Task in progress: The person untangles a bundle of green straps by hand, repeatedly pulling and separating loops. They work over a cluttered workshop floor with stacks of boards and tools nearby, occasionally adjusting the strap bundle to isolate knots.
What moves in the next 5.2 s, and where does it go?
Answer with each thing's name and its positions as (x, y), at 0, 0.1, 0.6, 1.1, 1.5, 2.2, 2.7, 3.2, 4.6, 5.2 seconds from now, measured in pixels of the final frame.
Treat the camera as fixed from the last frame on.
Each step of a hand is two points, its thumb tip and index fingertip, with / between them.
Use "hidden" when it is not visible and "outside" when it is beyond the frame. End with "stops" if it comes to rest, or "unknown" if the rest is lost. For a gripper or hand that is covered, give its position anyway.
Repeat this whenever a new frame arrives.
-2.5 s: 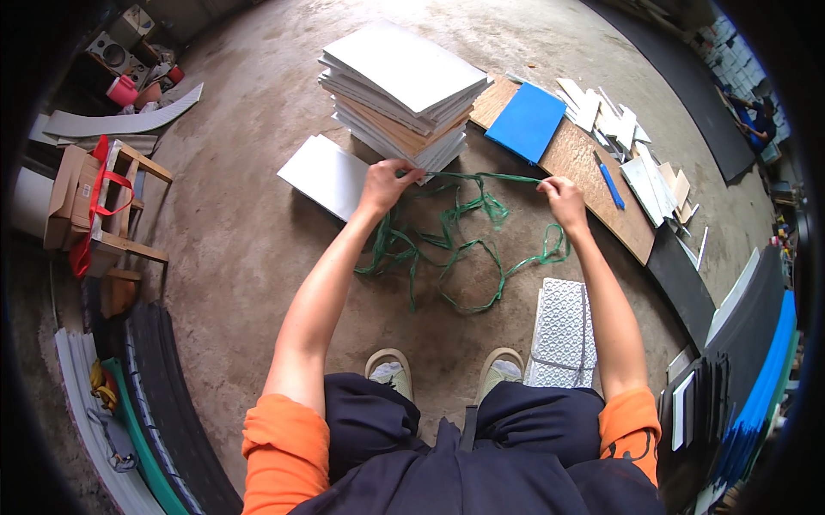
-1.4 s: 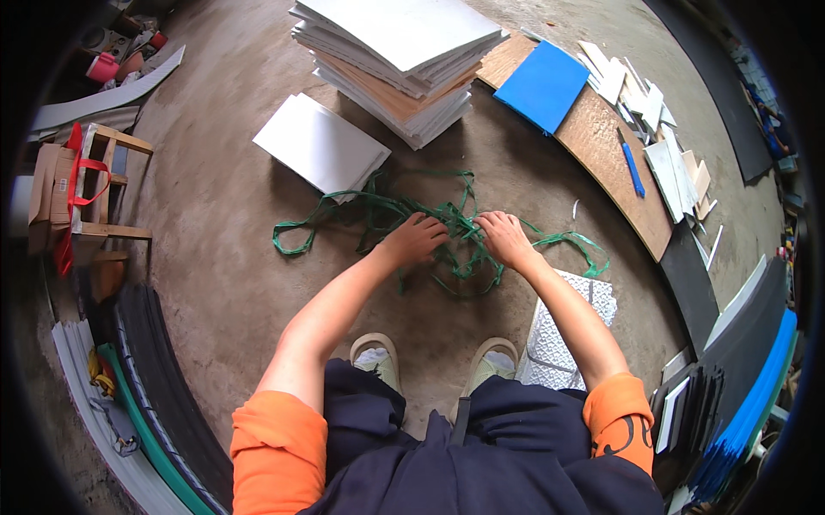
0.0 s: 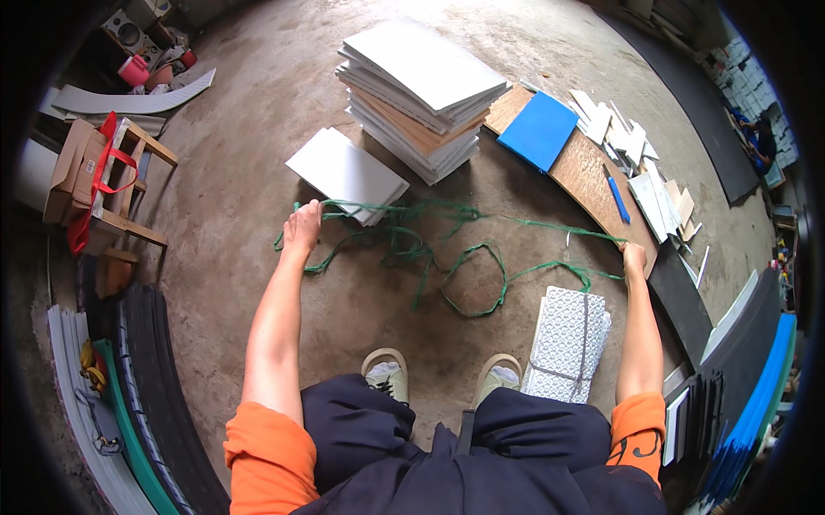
tangled green strap bundle: (432, 238) (431, 237) (442, 244) (435, 243) (424, 236) (460, 238) (468, 251) (469, 247) (411, 234) (364, 240)
left hand: (325, 202)/(317, 209) (324, 213)/(315, 219) (428, 226)/(430, 214) (427, 255)/(422, 243) (400, 211)/(389, 218) (310, 208)/(304, 217) (440, 229)/(438, 208) (468, 241)/(462, 236) (385, 205)/(373, 203) (270, 199)/(283, 216)
right hand: (626, 243)/(622, 247) (617, 249)/(612, 254) (535, 250)/(554, 228) (471, 237)/(471, 222) (513, 203)/(515, 202) (621, 240)/(623, 246) (566, 241)/(573, 239) (499, 248)/(487, 238) (534, 186)/(543, 202) (560, 240)/(570, 251)

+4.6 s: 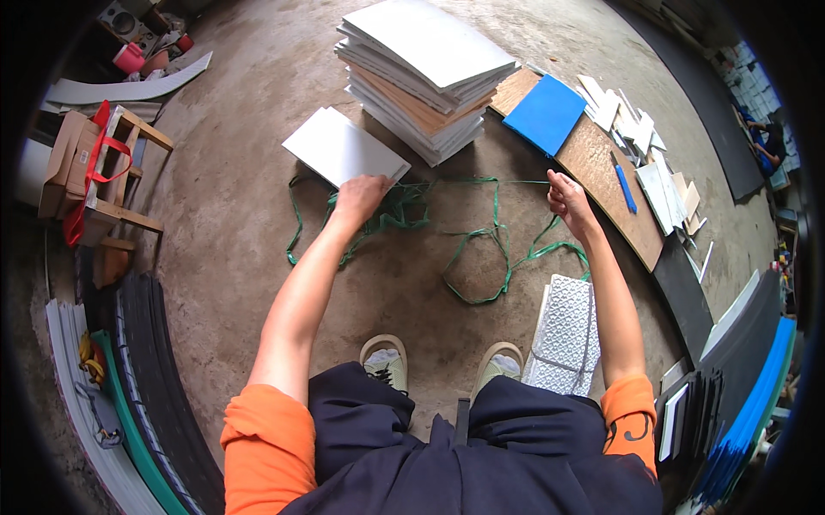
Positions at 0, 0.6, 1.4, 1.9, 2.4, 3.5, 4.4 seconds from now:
tangled green strap bundle: (419, 216) (368, 221) (437, 239) (387, 220) (366, 227) (372, 218) (401, 221)
left hand: (392, 185)/(379, 183) (273, 178)/(286, 195) (486, 190)/(474, 198) (361, 182)/(353, 180) (324, 189)/(317, 187) (434, 165)/(426, 181) (381, 177)/(365, 184)
right hand: (548, 172)/(557, 189) (572, 229)/(581, 241) (506, 188)/(512, 197) (543, 211)/(545, 216) (585, 214)/(585, 227) (631, 203)/(622, 209) (430, 231)/(445, 220)

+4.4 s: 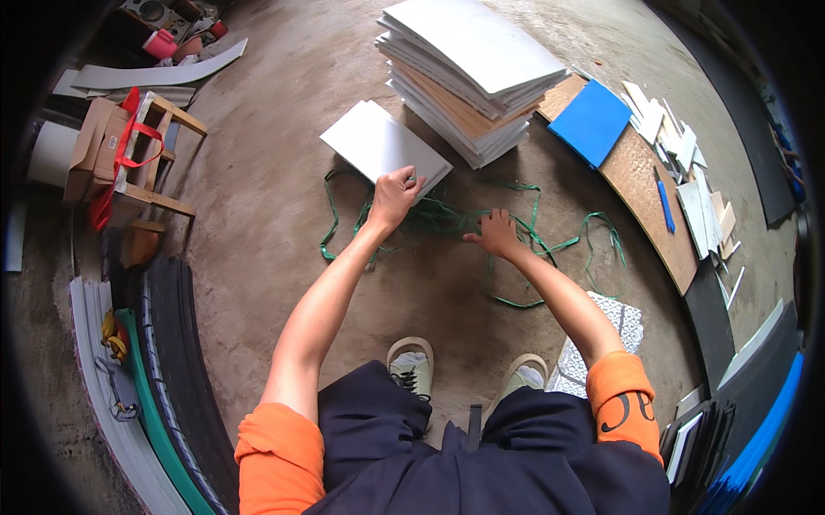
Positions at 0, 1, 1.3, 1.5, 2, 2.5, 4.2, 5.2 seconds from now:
tangled green strap bundle: (438, 219) (392, 216) (397, 215) (397, 215) (391, 216) (386, 220) (376, 242) (437, 232)
loose green strap: hidden (595, 232) (621, 229) (617, 218) (538, 217) (591, 241) (586, 244) (630, 243)
left hand: (423, 178)/(405, 184) (465, 193)/(461, 161) (561, 245)/(555, 232) (572, 222)/(561, 222) (497, 184)/(490, 187) (354, 219)/(346, 217) (395, 215)/(384, 190) (567, 201)/(548, 199)
right hand: (468, 234)/(484, 224) (653, 205)/(648, 221) (687, 210)/(679, 227) (671, 228)/(674, 232) (562, 205)/(557, 212) (659, 250)/(653, 254) (610, 156)/(606, 169) (707, 167)/(701, 177)

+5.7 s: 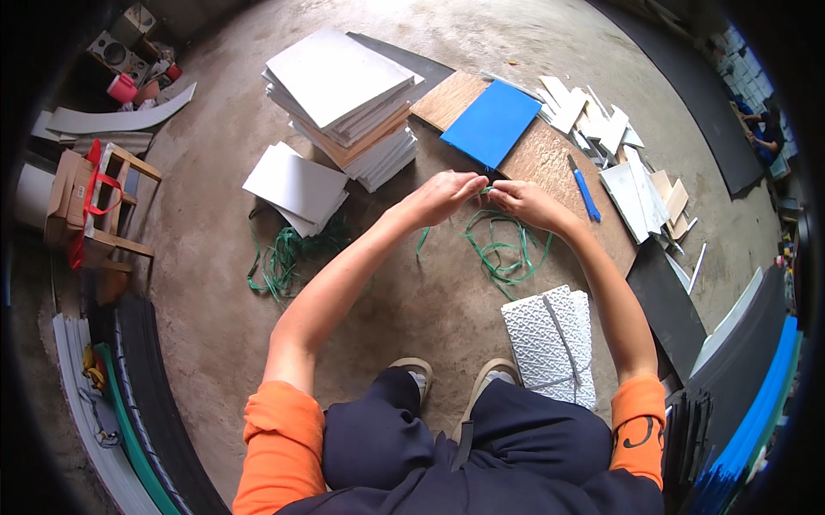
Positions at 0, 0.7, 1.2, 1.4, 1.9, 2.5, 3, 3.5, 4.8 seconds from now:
loose green strap: (503, 245) (482, 230) (487, 209) (491, 232) (486, 194) (518, 156) (514, 203) (554, 218) (554, 235)
left hand: (475, 182)/(477, 180) (417, 199)/(421, 194) (318, 209)/(317, 214) (381, 194)/(383, 184) (327, 175)/(332, 180) (316, 175)/(318, 192) (406, 205)/(400, 217) (436, 216)/(425, 221) (428, 247)/(421, 255)
right hand: (491, 198)/(493, 196) (479, 195)/(486, 199) (525, 188)/(530, 205) (489, 193)/(499, 202) (525, 181)/(529, 195) (613, 159)/(619, 156) (512, 198)/(512, 200) (506, 217)/(514, 189) (476, 232)/(482, 232)

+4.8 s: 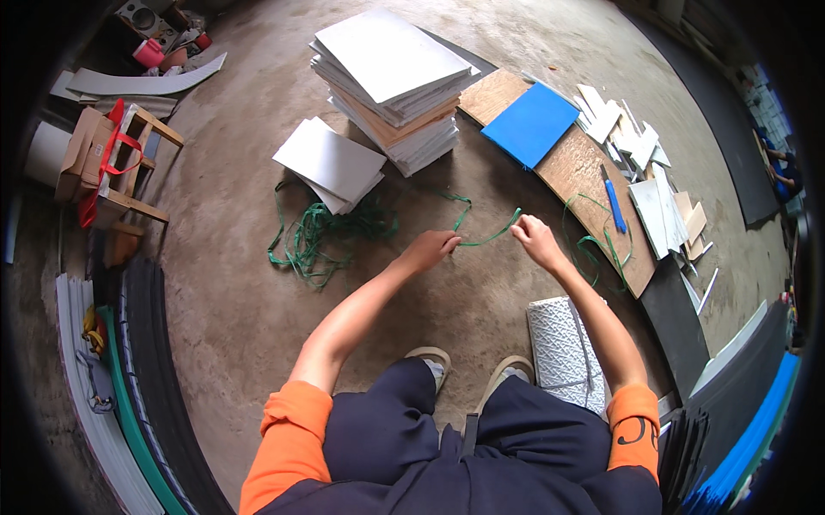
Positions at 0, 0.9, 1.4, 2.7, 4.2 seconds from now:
tangled green strap bundle: (320, 232) (320, 232) (344, 207) (319, 251) (374, 228)
left hand: (462, 240)/(453, 247) (396, 215)/(386, 203) (433, 222)/(430, 217) (393, 214)/(390, 213) (446, 218)/(448, 214)
right hand: (510, 230)/(515, 231) (548, 238)/(556, 212) (453, 231)/(452, 204) (572, 158)/(568, 166) (463, 188)/(459, 192)

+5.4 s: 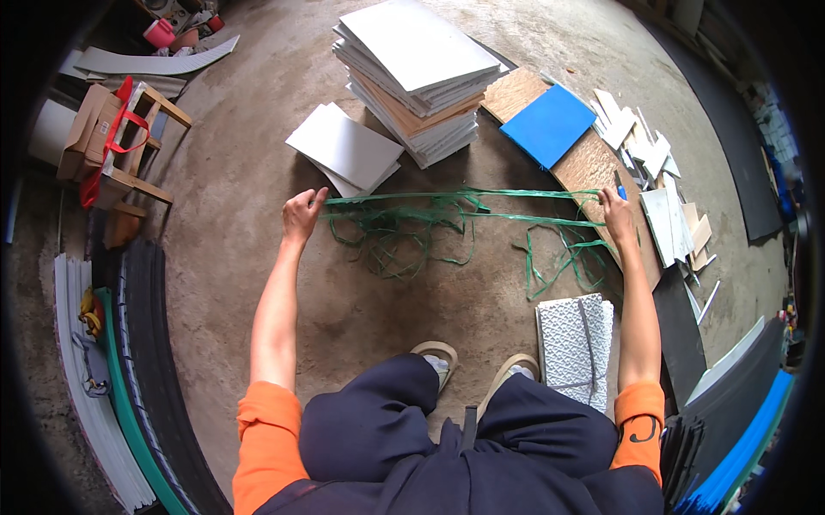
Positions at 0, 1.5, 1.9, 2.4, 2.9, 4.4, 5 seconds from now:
tangled green strap bundle: (425, 221) (372, 205) (409, 209) (435, 227) (442, 224) (454, 236) (478, 245)
left hand: (324, 188)/(307, 204) (335, 91)/(351, 88) (399, 145)/(395, 132) (428, 183)/(422, 192) (433, 187)/(434, 183) (292, 220)/(282, 229) (453, 234)/(460, 207)
right hand: (602, 193)/(605, 195) (418, 184)/(420, 182) (400, 143)/(406, 138) (452, 184)/(447, 192) (467, 169)/(459, 180) (602, 217)/(600, 219) (545, 246)/(554, 228)

